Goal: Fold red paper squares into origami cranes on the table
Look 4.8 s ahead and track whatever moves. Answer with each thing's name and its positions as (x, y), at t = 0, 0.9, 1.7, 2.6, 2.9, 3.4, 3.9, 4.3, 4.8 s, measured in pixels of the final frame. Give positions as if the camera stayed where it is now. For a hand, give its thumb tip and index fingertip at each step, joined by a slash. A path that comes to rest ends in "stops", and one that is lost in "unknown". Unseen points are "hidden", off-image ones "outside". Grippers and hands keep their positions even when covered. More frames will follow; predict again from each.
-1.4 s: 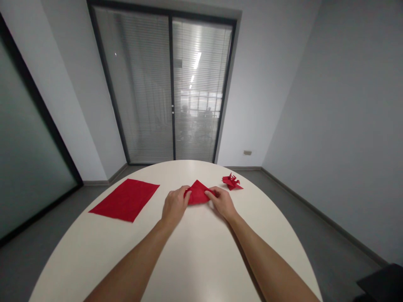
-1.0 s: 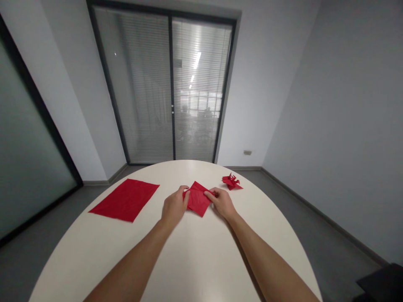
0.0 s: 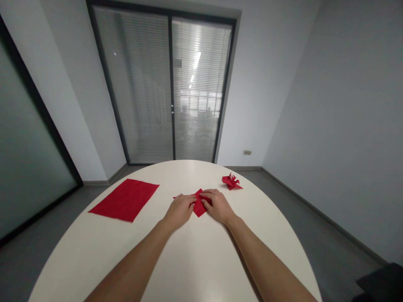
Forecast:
right hand: (204, 200)/(199, 196) (198, 215)/(197, 196) (201, 204)/(199, 208) (204, 202)/(200, 202) (204, 202)/(200, 202) (203, 204)/(199, 205) (207, 201)/(203, 200) (205, 200)/(204, 197) (210, 200)/(203, 196)

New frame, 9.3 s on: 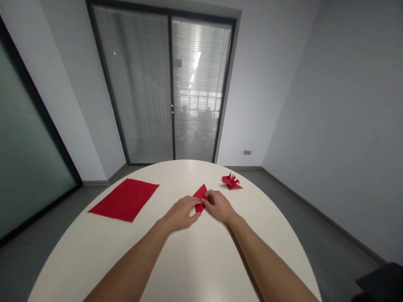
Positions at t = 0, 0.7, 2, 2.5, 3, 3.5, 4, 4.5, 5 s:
left hand: (200, 213)/(205, 204) (198, 211)/(203, 201) (192, 203)/(195, 194) (190, 198)/(193, 198) (190, 198)/(190, 200) (193, 200)/(192, 201) (194, 198)/(196, 201) (194, 203)/(196, 199) (193, 204)/(194, 198)
right hand: (203, 199)/(206, 201) (207, 202)/(205, 201) (209, 197)/(208, 196) (204, 197)/(206, 196) (204, 197)/(207, 198) (204, 197)/(207, 197) (204, 196)/(207, 196) (207, 191)/(204, 195) (207, 197)/(199, 194)

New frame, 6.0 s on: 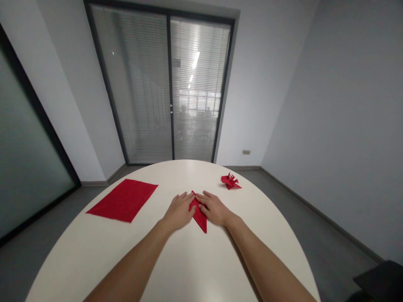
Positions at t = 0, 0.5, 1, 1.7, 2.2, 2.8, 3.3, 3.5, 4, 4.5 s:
partly folded red paper: (198, 211) (198, 210) (196, 207) (195, 204) stops
left hand: (194, 206)/(197, 196) (194, 207)/(195, 197) (191, 204)/(189, 195) (190, 202)/(185, 193) (188, 201)/(185, 189) (195, 207)/(195, 196) (192, 201)/(195, 199) (190, 201)/(193, 199) stops
right hand: (201, 206)/(192, 197) (201, 204)/(193, 200) (201, 205)/(196, 201) (200, 204)/(195, 203) (197, 207)/(193, 207) (201, 205)/(196, 205) (201, 204)/(198, 206) (201, 203)/(198, 205) (204, 204)/(196, 204) (204, 206)/(198, 208)

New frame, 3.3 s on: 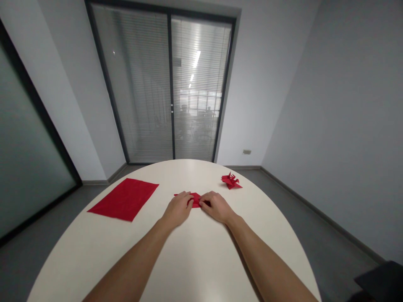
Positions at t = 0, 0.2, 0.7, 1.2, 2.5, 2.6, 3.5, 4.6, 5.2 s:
left hand: (192, 200)/(195, 198) (190, 200)/(193, 199) (189, 201)/(193, 200) (188, 200)/(192, 201) (195, 206)/(200, 199) (195, 206)/(200, 200) (197, 208)/(199, 196) (198, 210)/(201, 206) (198, 210)/(203, 204)
right hand: (201, 203)/(198, 206) (202, 203)/(198, 204) (205, 204)/(197, 203) (204, 205)/(198, 208) (207, 205)/(196, 200) (207, 205)/(196, 199) (203, 202)/(198, 196) stops

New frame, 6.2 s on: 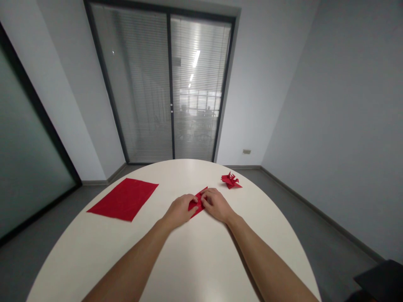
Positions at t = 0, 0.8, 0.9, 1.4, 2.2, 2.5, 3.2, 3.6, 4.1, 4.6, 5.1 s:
left hand: (196, 207)/(199, 203) (197, 206)/(202, 205) (197, 205)/(202, 205) (193, 203)/(197, 203) (195, 204)/(199, 202) (194, 201)/(197, 200) (192, 202)/(196, 197) (194, 202)/(197, 198) (194, 197)/(196, 199) (194, 199)/(192, 203) (190, 199)/(189, 202)
right hand: (203, 199)/(202, 203) (202, 205)/(194, 201) (202, 204)/(195, 201) (202, 202)/(196, 201) (205, 197)/(200, 197) (200, 203)/(197, 196) (205, 196)/(201, 195) (204, 199)/(200, 197) (203, 196)/(201, 191) (204, 193)/(204, 194) (202, 202)/(197, 201)

